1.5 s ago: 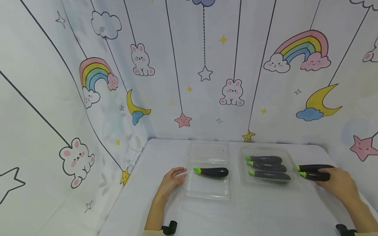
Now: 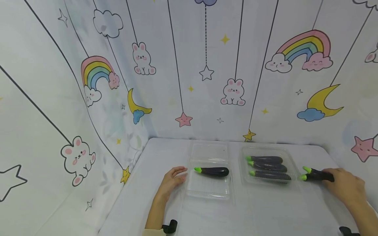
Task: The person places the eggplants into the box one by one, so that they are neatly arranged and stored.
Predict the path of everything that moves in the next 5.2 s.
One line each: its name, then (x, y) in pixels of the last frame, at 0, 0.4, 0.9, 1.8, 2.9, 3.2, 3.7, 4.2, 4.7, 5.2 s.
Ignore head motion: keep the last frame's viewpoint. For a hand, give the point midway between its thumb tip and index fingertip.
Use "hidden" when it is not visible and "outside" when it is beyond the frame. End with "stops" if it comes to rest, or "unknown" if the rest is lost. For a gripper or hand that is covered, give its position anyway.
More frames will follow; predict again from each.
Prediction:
dark purple eggplant with green stem: (320, 174) (320, 170) (317, 164) (306, 157) (284, 158) (277, 159) (267, 159) (255, 160) (243, 162) (233, 162)
right hand: (329, 179) (329, 174) (323, 167) (310, 159) (285, 160) (279, 161) (269, 161) (256, 162) (246, 164) (236, 165)

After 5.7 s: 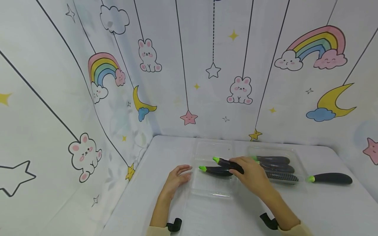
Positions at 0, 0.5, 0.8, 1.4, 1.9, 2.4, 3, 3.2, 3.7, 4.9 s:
dark purple eggplant with green stem: (229, 165) (220, 169) (216, 171) (213, 174) (213, 175) (214, 176) (215, 176) (215, 176) (218, 178) (218, 178)
right hand: (232, 167) (222, 170) (219, 173) (216, 176) (217, 178) (218, 180) (219, 178) (220, 176) (228, 169) (267, 159)

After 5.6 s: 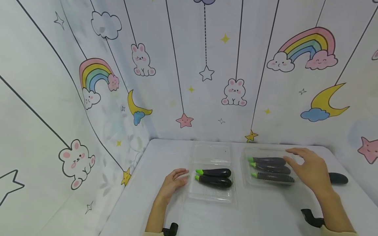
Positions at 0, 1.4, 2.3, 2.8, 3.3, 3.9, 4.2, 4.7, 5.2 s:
dark purple eggplant with green stem: (335, 178) (335, 178) (323, 176) (323, 173) (327, 169) (327, 163) (321, 161) (311, 159) (295, 157)
right hand: (290, 156) (325, 167) (331, 178) (334, 179) (339, 173) (338, 165) (333, 165) (323, 164) (303, 160)

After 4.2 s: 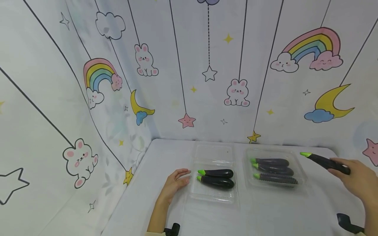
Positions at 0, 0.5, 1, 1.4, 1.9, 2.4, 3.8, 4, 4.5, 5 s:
dark purple eggplant with green stem: (326, 163) (316, 161) (299, 158) (288, 158) (271, 160) (259, 165) (232, 173) (228, 174) (219, 179) (214, 184)
right hand: (337, 167) (327, 166) (307, 162) (295, 161) (278, 163) (264, 167) (239, 176) (235, 176) (225, 181) (219, 186)

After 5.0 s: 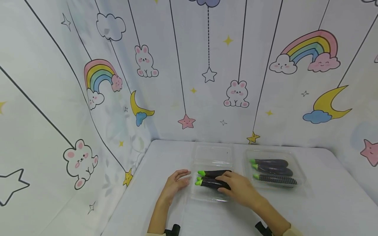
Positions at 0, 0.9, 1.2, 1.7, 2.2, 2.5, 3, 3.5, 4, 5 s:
dark purple eggplant with green stem: (214, 184) (212, 192) (213, 196) stops
left hand: (189, 177) (189, 177) (188, 177) (186, 175) (185, 163) (189, 160) (191, 159) (190, 159) (189, 159) (187, 157)
right hand: (219, 186) (218, 191) (227, 174) (237, 162) (241, 159) (240, 160) (238, 163) (236, 163) (235, 163) (237, 161)

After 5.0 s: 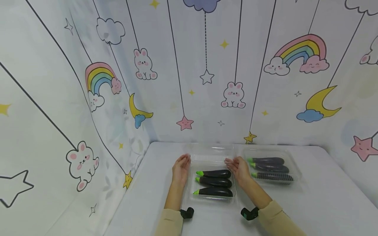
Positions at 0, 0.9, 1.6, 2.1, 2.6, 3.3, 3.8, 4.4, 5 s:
left hand: (186, 157) (188, 159) (186, 168) (185, 175) (183, 185) (188, 195) stops
right hand: (236, 160) (233, 162) (236, 167) (241, 178) (243, 189) (242, 202) stops

